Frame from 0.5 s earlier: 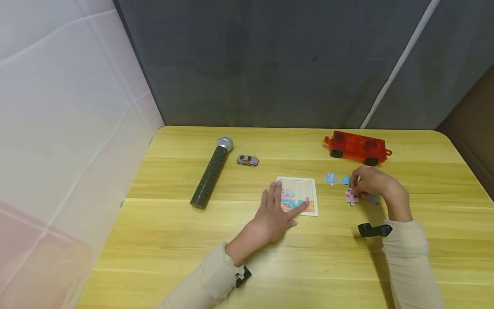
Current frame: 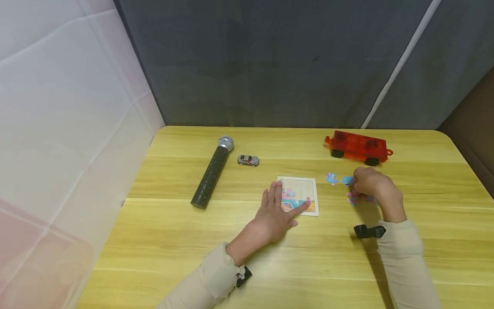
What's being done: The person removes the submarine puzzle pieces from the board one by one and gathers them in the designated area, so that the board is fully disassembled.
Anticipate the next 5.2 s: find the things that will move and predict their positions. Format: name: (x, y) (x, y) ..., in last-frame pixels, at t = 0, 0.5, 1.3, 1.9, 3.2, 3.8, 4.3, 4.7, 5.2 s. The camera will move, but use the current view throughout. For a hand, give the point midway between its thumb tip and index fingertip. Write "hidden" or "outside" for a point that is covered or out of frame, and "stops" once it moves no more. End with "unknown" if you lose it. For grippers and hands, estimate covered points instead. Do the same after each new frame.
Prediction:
pink and lilac puzzle piece: (289, 194) (289, 194) (289, 194) (289, 194) (293, 192) (316, 186) (333, 187) (337, 193) (335, 194)
right hand: (343, 191) (329, 181) (308, 179) (283, 190) (284, 187) (307, 182) (323, 183) (326, 188) (325, 190)

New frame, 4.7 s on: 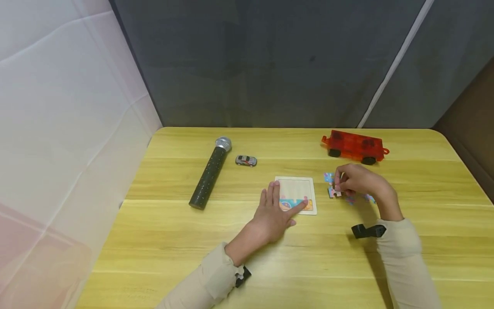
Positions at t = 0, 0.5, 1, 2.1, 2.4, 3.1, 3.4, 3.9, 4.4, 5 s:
orange corner puzzle piece: (308, 205) (308, 205) (308, 205) (307, 205) (307, 205) (321, 203) (335, 202) (356, 204) (373, 211) (377, 215)
right hand: (323, 187) (323, 190) (317, 181) (295, 199) (295, 198) (306, 196) (321, 195) (343, 196) (361, 203) (370, 206)

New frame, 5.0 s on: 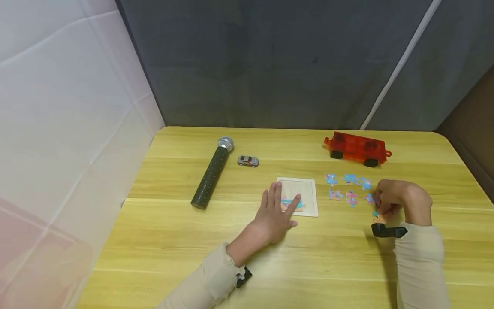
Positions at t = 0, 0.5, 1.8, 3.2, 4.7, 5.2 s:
blue edge puzzle piece: (299, 205) (299, 205) (296, 205) (322, 200) (358, 215) (359, 215)

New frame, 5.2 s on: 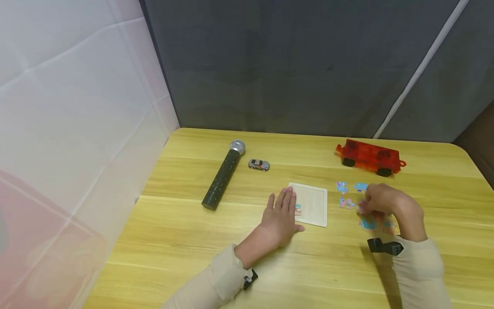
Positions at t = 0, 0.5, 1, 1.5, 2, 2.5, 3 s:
blue and orange corner puzzle piece: (298, 209) (298, 209) (298, 209) (298, 209) (299, 207) (301, 207) (324, 202)
right hand: (353, 212) (310, 196) (295, 198) (287, 204) (287, 209) (293, 202) (314, 196)

